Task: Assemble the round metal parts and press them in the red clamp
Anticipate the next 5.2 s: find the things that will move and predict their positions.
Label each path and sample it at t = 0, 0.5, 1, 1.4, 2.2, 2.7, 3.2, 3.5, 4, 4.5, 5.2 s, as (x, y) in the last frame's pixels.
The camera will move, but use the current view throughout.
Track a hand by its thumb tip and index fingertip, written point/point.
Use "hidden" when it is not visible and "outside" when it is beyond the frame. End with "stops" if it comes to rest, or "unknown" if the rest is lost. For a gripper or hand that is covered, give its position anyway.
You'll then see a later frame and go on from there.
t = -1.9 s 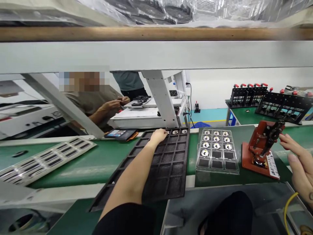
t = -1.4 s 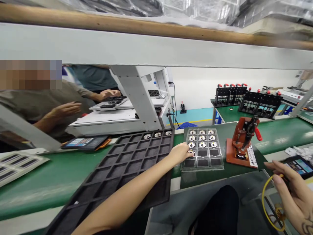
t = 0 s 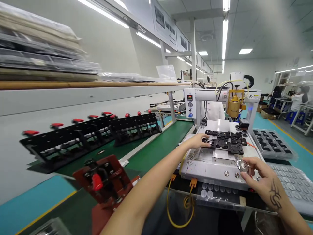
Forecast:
round metal watch case: (205, 140) (207, 135) (184, 141) (192, 158) (208, 204) (206, 213) (211, 202) (205, 206) (195, 211) (194, 215) (192, 221)
round metal watch case: (243, 166) (225, 147) (208, 142) (211, 131) (211, 131) (211, 131) (211, 131) (211, 131) hidden hidden hidden
small silver disc: hidden hidden hidden hidden hidden hidden hidden (224, 202) (212, 212) (203, 218) (198, 225)
clear plastic tray of silver discs: (218, 194) (218, 194) (218, 194) (218, 194) (220, 190) (221, 194) (224, 196) (220, 191) stops
left hand: (210, 145)/(210, 139) (209, 140)/(209, 136) (191, 147)/(190, 139) (194, 166)/(193, 154) (207, 216)/(211, 203) (205, 228)/(209, 213) (212, 212)/(213, 201) (210, 218)/(208, 203) (195, 215)/(200, 204) (193, 218)/(201, 207) (195, 223)/(201, 209)
right hand: (242, 172)/(242, 162) (223, 149)/(224, 145) (207, 145)/(209, 144) (215, 140)/(214, 138) (216, 196)/(210, 197) (214, 204)/(210, 206) (234, 202)/(234, 205) (223, 199)/(225, 200) (212, 206)/(216, 216) (205, 212)/(210, 221) (201, 218)/(205, 227)

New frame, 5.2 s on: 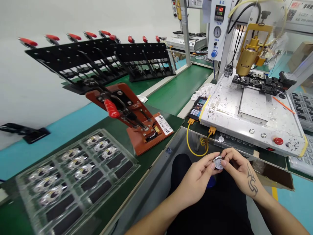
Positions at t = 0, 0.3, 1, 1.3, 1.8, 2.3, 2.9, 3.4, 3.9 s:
round metal watch case: (218, 163) (217, 161) (213, 155) (212, 157) (210, 157) (210, 158) (202, 162) (199, 145) (169, 134)
small silver disc: (219, 164) (217, 161) (213, 155) (211, 158) (210, 157) (210, 159) (202, 163) (197, 148) (169, 134)
red toggle clamp with lever: (130, 116) (130, 116) (130, 116) (130, 116) (130, 116) (130, 116) (130, 116) (126, 129) (125, 123)
left hand: (218, 163)/(223, 153) (218, 167)/(221, 155) (214, 160)/(214, 156) (214, 159)/(212, 160) (211, 158)/(210, 161) (212, 159)/(210, 162) (206, 160)/(204, 160) (141, 99)/(118, 121) (74, 98)/(91, 104)
right hand: (222, 160)/(224, 166) (221, 162)/(226, 165) (214, 156)/(212, 153) (213, 157)/(212, 157) (211, 157)/(210, 157) (211, 158)/(210, 157) (206, 165)/(198, 154) (201, 145)/(199, 134) (175, 135)/(173, 128)

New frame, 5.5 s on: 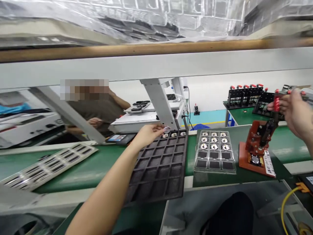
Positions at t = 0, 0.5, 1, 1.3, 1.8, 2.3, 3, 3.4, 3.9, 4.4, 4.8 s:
round metal watch case: (166, 129) (154, 136) (158, 135) (158, 135) (158, 135) hidden hidden hidden hidden hidden hidden
round metal watch case: (225, 147) (225, 147) (225, 147) (225, 145) (271, 175) outside hidden hidden outside hidden hidden
left hand: (168, 129)/(165, 129) (161, 133)/(159, 131) (203, 139)/(205, 136) (228, 147)/(223, 147) (265, 170)/(266, 172) outside outside outside outside outside outside
right hand: (299, 92)/(274, 98) (272, 154)/(266, 139) (293, 195)/(288, 179) outside outside outside unknown

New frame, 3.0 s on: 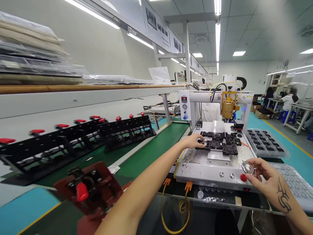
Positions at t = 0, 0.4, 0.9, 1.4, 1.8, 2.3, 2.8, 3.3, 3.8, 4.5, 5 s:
round metal watch case: (200, 141) (202, 136) (185, 144) (177, 160) (186, 184) (204, 219) (196, 212) (203, 208) (197, 214) (196, 222) (197, 225)
round metal watch case: (247, 168) (228, 152) (202, 146) (201, 144) (201, 144) (201, 144) (201, 144) hidden hidden hidden hidden
small silver disc: hidden hidden hidden hidden hidden hidden hidden hidden (214, 208) (211, 219) (198, 227)
left hand: (205, 147)/(205, 141) (204, 141)/(203, 136) (189, 151)/(189, 141) (180, 167)/(179, 154) (187, 193)/(186, 182) (203, 232)/(205, 217) (197, 222)/(198, 211) (203, 219)/(204, 208) (201, 223)/(198, 209) (192, 220)/(199, 210) (193, 225)/(200, 210)
right hand: (246, 173)/(247, 163) (227, 155)/(228, 149) (202, 145)/(205, 144) (205, 142)/(206, 139) (260, 175)/(266, 175) (212, 201)/(203, 196) (203, 205)/(199, 203) (224, 215)/(220, 214) (214, 205)/(214, 204) (211, 212)/(217, 225) (200, 221)/(204, 230)

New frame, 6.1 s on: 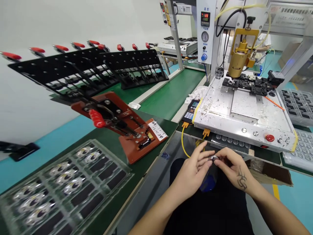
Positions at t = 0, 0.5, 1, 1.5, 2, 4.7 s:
round metal watch case: (214, 158) (208, 156) (201, 160) (193, 138) (169, 131) (112, 164)
small silver disc: (214, 158) (208, 156) (201, 161) (192, 138) (166, 132) hidden
red toggle clamp with lever: (120, 125) (120, 125) (120, 125) (108, 137) (118, 126) (118, 126)
left hand: (211, 161)/(208, 142) (210, 159)/(207, 160) (204, 162)/(201, 162) (124, 116)/(96, 142) (70, 119)/(88, 125) outside
right hand: (216, 159)/(214, 160) (208, 159)/(212, 159) (205, 170)/(195, 159) (192, 144)/(189, 133) (166, 137)/(164, 131) (158, 160)/(154, 148)

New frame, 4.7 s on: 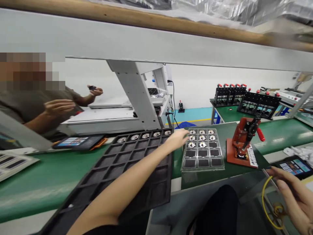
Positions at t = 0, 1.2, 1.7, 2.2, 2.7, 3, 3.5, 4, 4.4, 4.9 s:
round metal watch case: (203, 145) outside hidden outside outside outside outside outside outside hidden
left hand: (188, 137)/(189, 135) outside outside outside outside outside outside outside outside outside
right hand: (277, 184)/(272, 171) outside unknown

